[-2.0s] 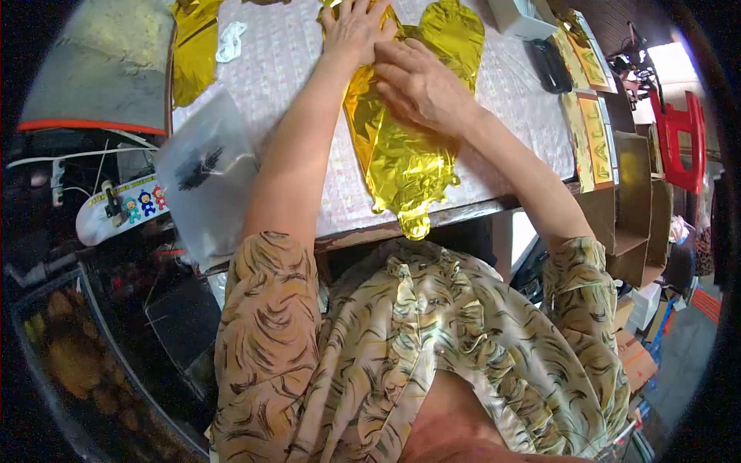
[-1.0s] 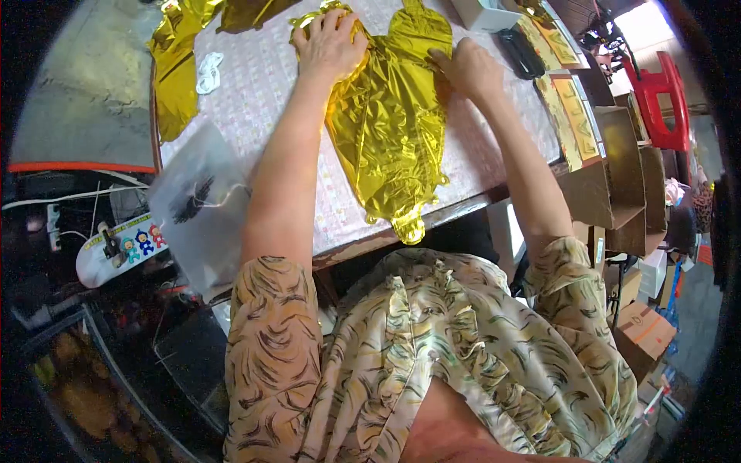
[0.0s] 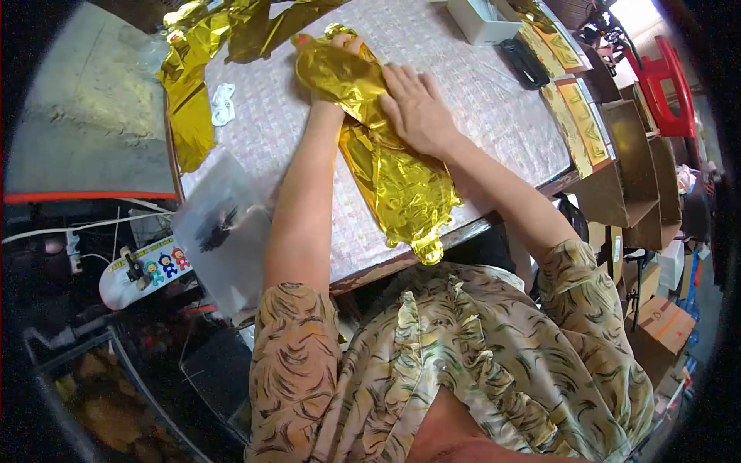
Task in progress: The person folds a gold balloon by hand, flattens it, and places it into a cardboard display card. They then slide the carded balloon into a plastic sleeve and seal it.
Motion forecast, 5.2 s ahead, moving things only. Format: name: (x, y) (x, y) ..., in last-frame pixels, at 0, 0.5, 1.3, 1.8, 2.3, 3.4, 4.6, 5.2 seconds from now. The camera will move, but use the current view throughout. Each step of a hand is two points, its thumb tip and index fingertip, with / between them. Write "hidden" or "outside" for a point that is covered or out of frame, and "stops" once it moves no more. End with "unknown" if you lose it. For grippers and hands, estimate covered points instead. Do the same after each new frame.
gold foil balloon: (388, 148) (381, 150) (376, 146) (381, 152) (382, 139) (375, 141) (365, 137) (372, 139)
left hand: (368, 58)/(362, 36) (364, 61)/(362, 38) (381, 52)/(369, 48) (379, 59)/(368, 56) (382, 60)/(365, 54) (357, 54)/(350, 46) (304, 75)/(296, 78) (317, 55)/(313, 58)
right hand: (385, 98)/(389, 66) (371, 109)/(380, 75) (367, 110)/(381, 74) (362, 156)/(351, 116) (389, 221)/(355, 184) (360, 146)/(372, 97) unknown

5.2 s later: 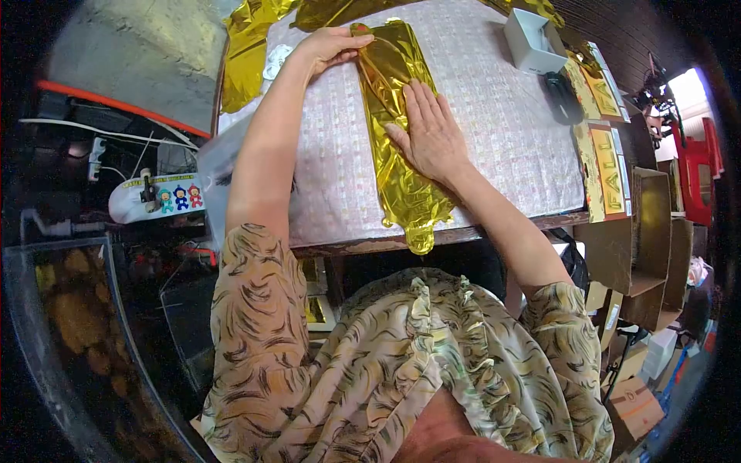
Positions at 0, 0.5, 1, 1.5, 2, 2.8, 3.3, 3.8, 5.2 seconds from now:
gold foil balloon: (401, 127) (401, 128) (403, 131) (406, 132) (408, 136) (410, 143) (415, 147) (408, 136) (395, 78)
left hand: (372, 40)/(368, 42) (367, 47)/(367, 32) (416, 55)/(413, 36) (422, 63)/(413, 42) (423, 63)/(414, 43) (423, 64)/(414, 42) (422, 67)/(411, 48) (419, 57)/(414, 40) (377, 92)/(375, 99)

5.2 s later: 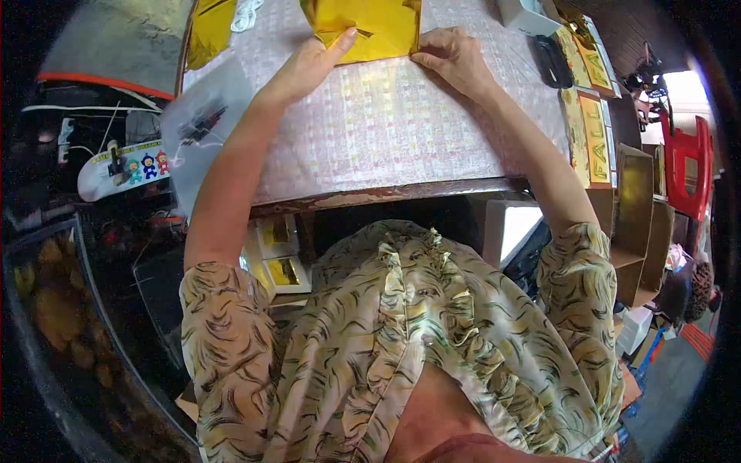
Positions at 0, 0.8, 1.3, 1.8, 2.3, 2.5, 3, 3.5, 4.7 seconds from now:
gold foil balloon: (373, 25) (368, 25) (367, 24) (364, 28) (362, 27) (363, 24) (362, 24) (355, 23) (355, 19)
left hand: (353, 37)/(350, 47) (344, 19)/(353, 38) (344, 57)/(336, 55) (338, 60)/(329, 62) (338, 58)/(325, 65) (340, 59)/(327, 67) (344, 65)/(327, 71) (344, 66)/(329, 71) (351, 40)/(340, 9)
right hand: (417, 55)/(416, 45) (409, 56)/(412, 53) (408, 55)/(414, 46) (402, 51)/(414, 41) (405, 49)/(417, 42) (406, 46)/(417, 37) (410, 52)/(418, 47) (381, 42)/(399, 8) (358, 32)/(380, 2)

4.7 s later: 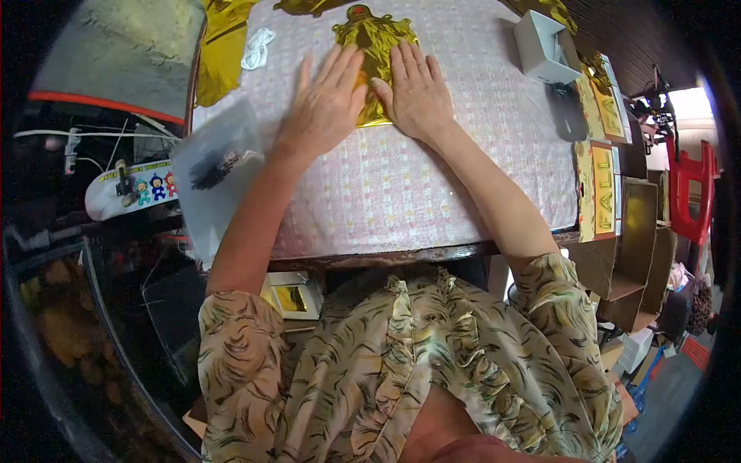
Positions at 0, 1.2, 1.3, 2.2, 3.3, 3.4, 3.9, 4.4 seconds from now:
gold foil balloon: (373, 67) (391, 74) (391, 77) (404, 152) (409, 152) (409, 153) (407, 136) (409, 136)
left hand: (369, 92)/(357, 56) (387, 124)/(365, 55) (384, 108)/(363, 48) (328, 109)/(352, 89) (408, 128)/(426, 110) (408, 129)/(426, 109) (361, 165)/(381, 134) (364, 158)/(376, 146)
right hand: (375, 81)/(399, 46) (410, 45)/(415, 46) (406, 39)/(416, 43) (454, 158)/(443, 144) (459, 150)/(447, 135) (458, 154)/(447, 140) (459, 145)/(452, 133) (458, 148)/(453, 134)

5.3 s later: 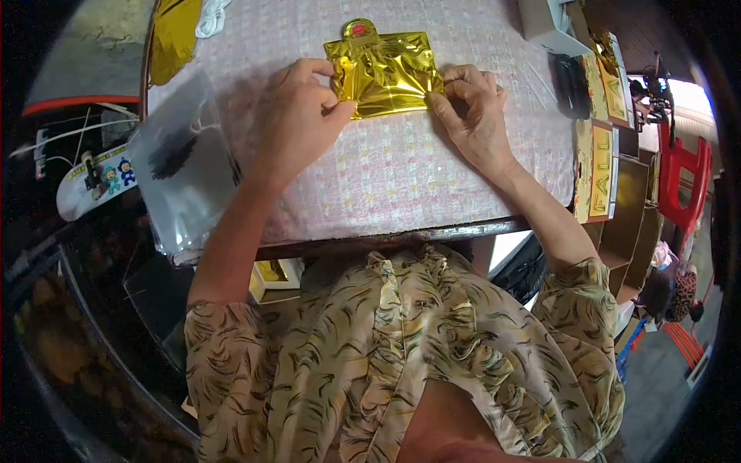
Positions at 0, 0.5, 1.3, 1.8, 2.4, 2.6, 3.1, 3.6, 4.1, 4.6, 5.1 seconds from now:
gold foil balloon: (384, 74) (390, 77) (400, 111) (395, 95) (389, 98) (391, 99) (391, 103) (403, 99) (402, 101) (395, 102) (392, 104)
left hand: (346, 105)/(330, 112) (351, 110)/(334, 111) (452, 177)/(449, 134) (425, 144)/(414, 142) (403, 126)/(390, 137) (401, 128)/(387, 129) (400, 128)/(387, 134) (442, 145)/(422, 120) (419, 115)/(403, 104) (366, 132)/(331, 120) (363, 143)/(343, 153)
right hand: (431, 99)/(443, 103) (437, 110)/(442, 94) (445, 127)/(444, 113) (449, 123)/(447, 113) (444, 116)/(448, 106) (443, 136)/(433, 122) (441, 136)/(433, 119) (444, 134)/(437, 118) (446, 128)/(449, 114) (447, 124)/(447, 115) (442, 128)/(444, 121)

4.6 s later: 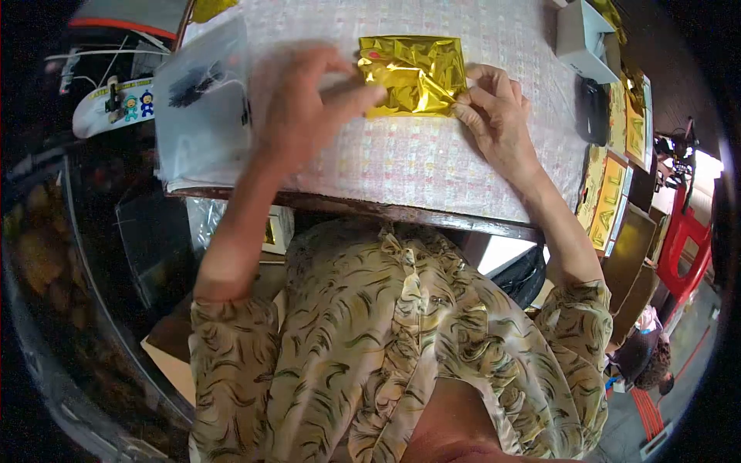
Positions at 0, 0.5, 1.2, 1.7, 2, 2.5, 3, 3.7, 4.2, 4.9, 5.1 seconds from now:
left hand: (375, 94)/(346, 78) (372, 109)/(351, 114) (408, 79)/(402, 35) (410, 74)/(393, 65) (402, 71)/(384, 44) (377, 114)/(353, 118) (375, 105)/(358, 51) (403, 115)/(423, 77) (403, 121)/(425, 78) (371, 65)/(378, 13) (390, 108)/(419, 66)
right hand: (459, 111)/(461, 103) (453, 114)/(457, 108) (455, 115)/(460, 111) (453, 119)/(460, 112) (452, 120)/(458, 113) (451, 122)/(456, 113) (462, 118)/(472, 69) (464, 129)/(467, 127) (452, 126)/(468, 85) (401, 148)/(438, 84) (401, 148)/(438, 84)

